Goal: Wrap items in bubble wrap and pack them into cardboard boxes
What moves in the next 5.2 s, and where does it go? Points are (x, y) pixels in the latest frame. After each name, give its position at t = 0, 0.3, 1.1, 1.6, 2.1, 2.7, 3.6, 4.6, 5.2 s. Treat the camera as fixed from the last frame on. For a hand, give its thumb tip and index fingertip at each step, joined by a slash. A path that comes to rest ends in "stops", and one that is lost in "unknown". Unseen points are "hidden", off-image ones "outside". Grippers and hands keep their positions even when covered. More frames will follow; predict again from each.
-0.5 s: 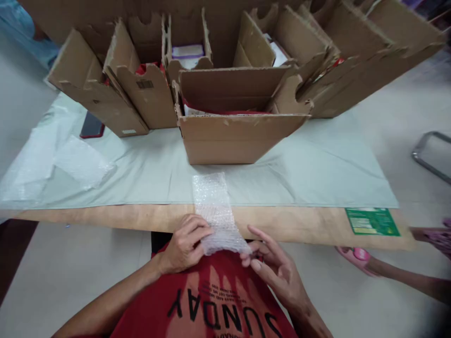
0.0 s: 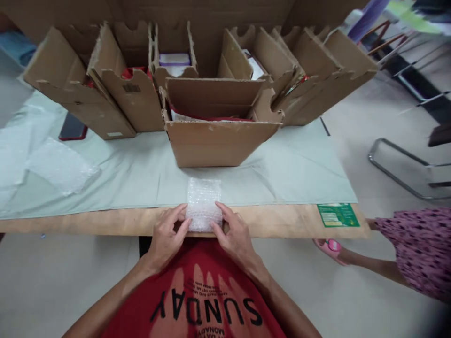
small bubble wrap packet: (204, 205) (204, 205) (201, 195) (210, 216) (233, 65) (200, 98) (202, 140) (239, 129) (256, 101)
open cardboard box with red-and-white snack bag: (215, 127) (215, 127) (215, 127) (215, 127) (215, 127) (215, 127) (206, 163) (238, 157) (248, 122)
left hand: (186, 218)/(187, 206) (189, 215)/(191, 204) (183, 205)/(180, 197) (202, 219)/(209, 212) (194, 202)/(200, 196) (186, 204)/(193, 194) (183, 181)/(169, 165) (218, 193)/(203, 166) (235, 167)/(219, 128)
right hand: (212, 221)/(213, 203) (214, 234)/(210, 220) (211, 207)/(204, 202) (213, 227)/(213, 200) (253, 69)/(243, 80) (278, 65)/(268, 65) (242, 183)/(263, 138) (255, 192)/(251, 168) (246, 161)/(248, 153)

